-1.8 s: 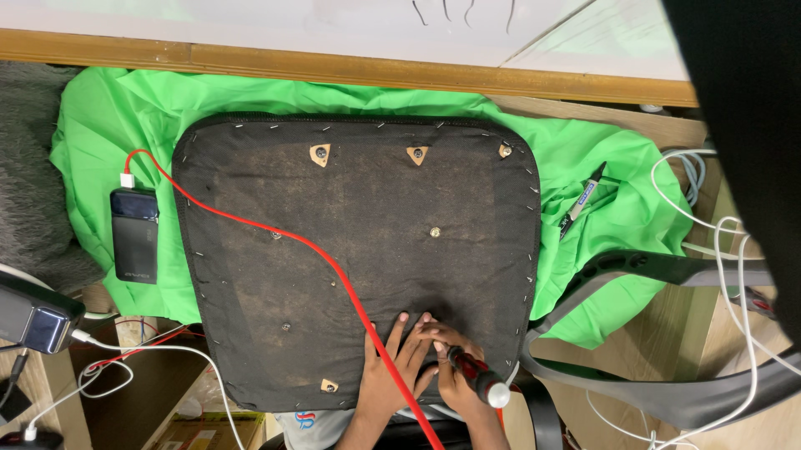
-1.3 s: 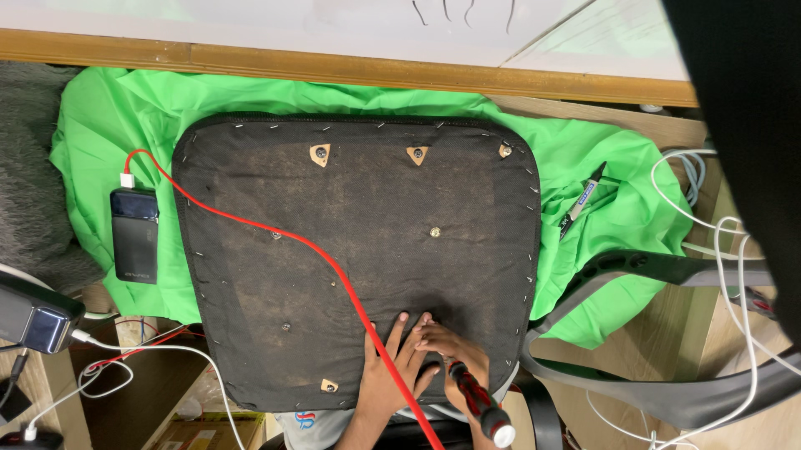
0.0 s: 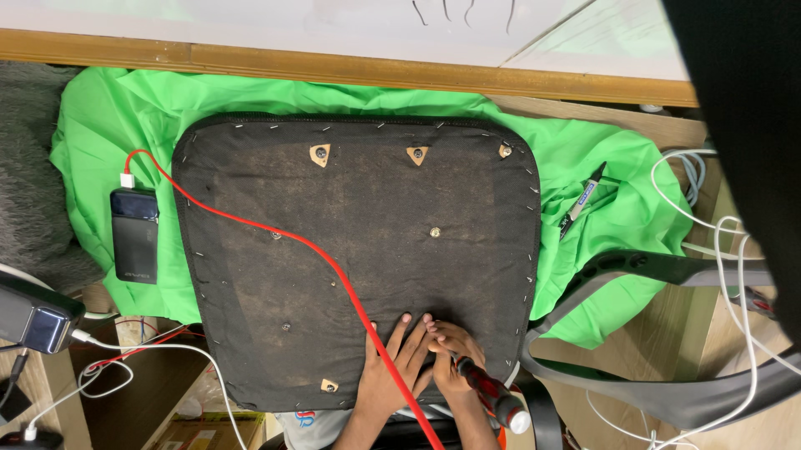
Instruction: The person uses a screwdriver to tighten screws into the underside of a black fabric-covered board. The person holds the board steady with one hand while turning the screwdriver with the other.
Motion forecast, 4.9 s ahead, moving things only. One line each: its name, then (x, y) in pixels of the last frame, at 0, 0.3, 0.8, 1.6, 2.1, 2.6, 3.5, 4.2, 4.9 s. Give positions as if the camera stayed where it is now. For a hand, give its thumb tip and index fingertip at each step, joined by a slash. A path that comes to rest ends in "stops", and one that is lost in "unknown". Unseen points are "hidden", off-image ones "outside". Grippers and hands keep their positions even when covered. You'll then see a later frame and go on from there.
red and black screwdriver: (479, 381) (432, 397) (470, 398) (487, 394) (489, 388) (453, 391) (448, 389) (452, 381) (469, 391)
right hand: (441, 335)/(438, 337) (422, 345)/(423, 339) (438, 342)/(438, 342) (443, 340)/(442, 340) (438, 336)/(440, 339) (435, 335)/(428, 335) (435, 343)/(429, 335) (433, 335)/(431, 331) (433, 335)/(431, 332)

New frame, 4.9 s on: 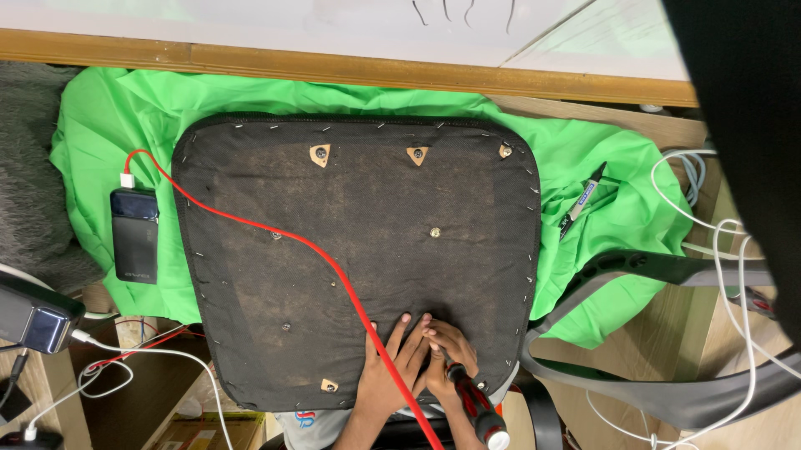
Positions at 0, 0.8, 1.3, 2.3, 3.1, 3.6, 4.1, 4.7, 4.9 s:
red and black screwdriver: (468, 391) (461, 396) (458, 389) (451, 402) (473, 382) (496, 329) (503, 328) (525, 364) (503, 393)
right hand: (432, 335)/(430, 332) (438, 340)/(434, 338) (434, 338)/(435, 336) (435, 340)/(434, 337) (438, 336)/(434, 336) (440, 340)/(440, 348) (483, 367)/(455, 344) (466, 338)/(462, 335) (457, 341)/(452, 344)

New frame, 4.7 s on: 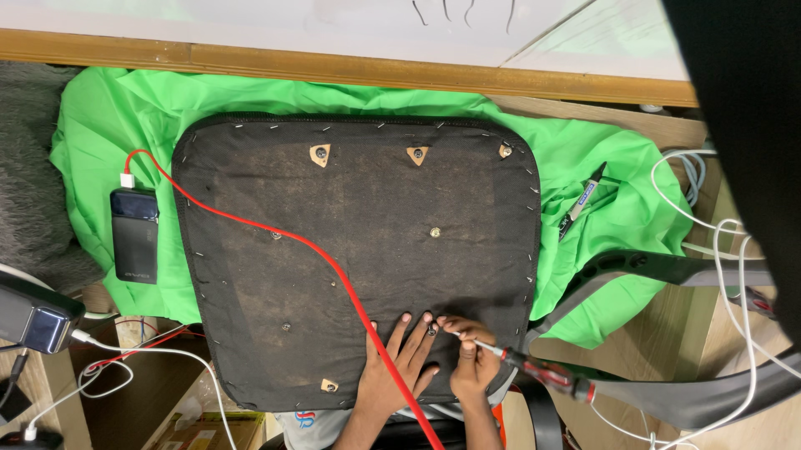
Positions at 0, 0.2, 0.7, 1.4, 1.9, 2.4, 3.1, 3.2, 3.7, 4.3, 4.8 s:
red and black screwdriver: (526, 364) (503, 392) (495, 390) (486, 385) (469, 387) (452, 392) (450, 387) (454, 378) (478, 378) (472, 373) (467, 369)
left hand: (438, 368)/(431, 327) (439, 369)/(430, 329) (440, 368)/(431, 328) (440, 368)/(431, 328) (439, 367)/(428, 329) (436, 368)/(424, 331) (437, 369)/(425, 333) (436, 366)/(425, 335) (436, 369)/(430, 330) (418, 357)/(416, 341) (427, 360)/(423, 336)
right hand: (466, 338)/(462, 335) (457, 341)/(452, 344) (448, 341)/(450, 341) (444, 338)/(441, 341) (432, 347)/(434, 347) (429, 355)/(429, 344) (433, 353)/(433, 341) (435, 346)/(431, 338) (437, 340)/(436, 341) stops

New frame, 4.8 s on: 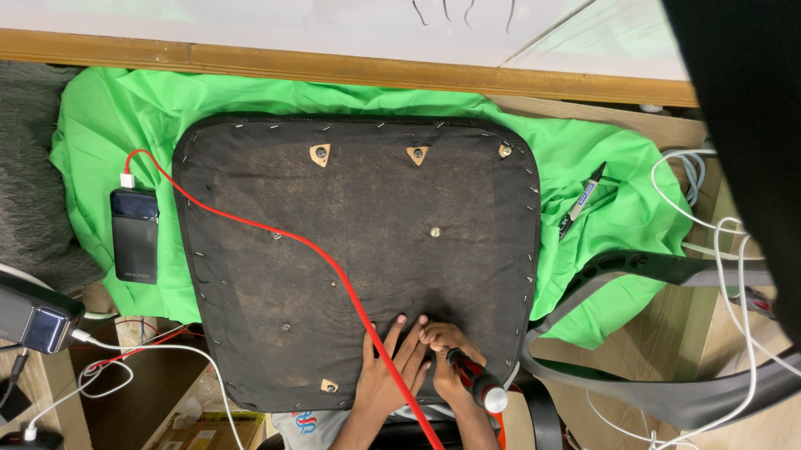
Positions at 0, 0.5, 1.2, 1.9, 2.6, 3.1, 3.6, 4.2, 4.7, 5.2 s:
red and black screwdriver: (467, 369) (467, 396) (454, 395) (456, 395) (461, 400) (441, 391) (445, 382) (455, 397) (461, 389) (442, 391)

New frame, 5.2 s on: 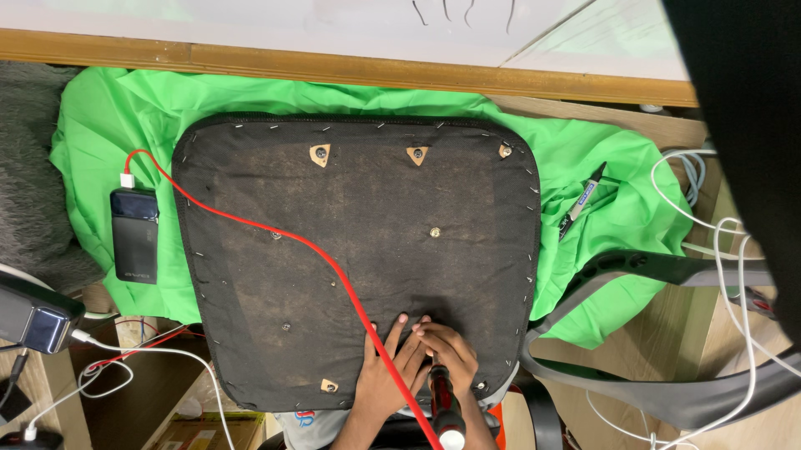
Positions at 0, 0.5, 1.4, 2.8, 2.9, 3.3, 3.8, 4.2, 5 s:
red and black screwdriver: (442, 391) (452, 389) (477, 394) (488, 377) (487, 376) (439, 403) (512, 394) (488, 334) (324, 351)
left hand: (431, 365)/(425, 335) (432, 363)/(427, 330) (431, 365)/(428, 333) (431, 364)/(425, 334) (432, 363)/(430, 335) (430, 366)/(431, 335) (430, 365)/(431, 329) (426, 366)/(423, 345) (338, 376)/(353, 357)
right hand: (429, 344)/(423, 335) (422, 344)/(434, 341) (431, 343)/(433, 343) (445, 342)/(440, 341) (443, 342)/(440, 340) (426, 354)/(427, 348) (464, 354)/(465, 352) (453, 342)/(454, 339) (454, 336)/(461, 330)

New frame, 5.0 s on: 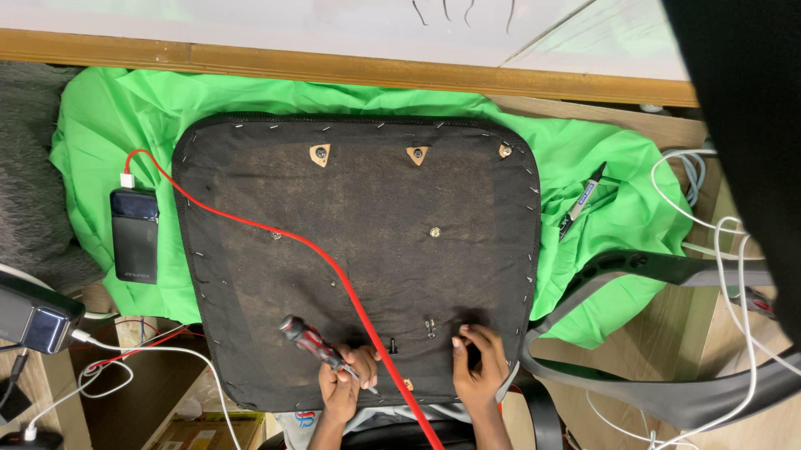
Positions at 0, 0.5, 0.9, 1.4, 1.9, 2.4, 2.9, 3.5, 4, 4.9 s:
red and black screwdriver: (325, 351) (380, 338) (394, 328) (385, 306) stops
small dark metal screw: (431, 331) (430, 332) (431, 331) hidden hidden hidden (432, 336) (432, 335) (418, 346) (458, 328)
left hand: (339, 376)/(354, 357) (381, 357)/(367, 332) (389, 351)/(378, 333) (384, 343)/(377, 321) (388, 353)/(382, 326) (402, 363)/(411, 347) (410, 363)/(419, 349) (404, 346)/(400, 332) (407, 365)/(407, 354) (365, 354)/(369, 347)
right hand: (455, 336)/(462, 329) (427, 323)/(431, 322) (420, 325)/(438, 318) (429, 328)/(428, 319) (427, 330)/(426, 323) (435, 328)/(426, 326) (436, 328)/(425, 322) (438, 326)/(432, 326) (421, 344)/(424, 345) (466, 329)/(470, 327)

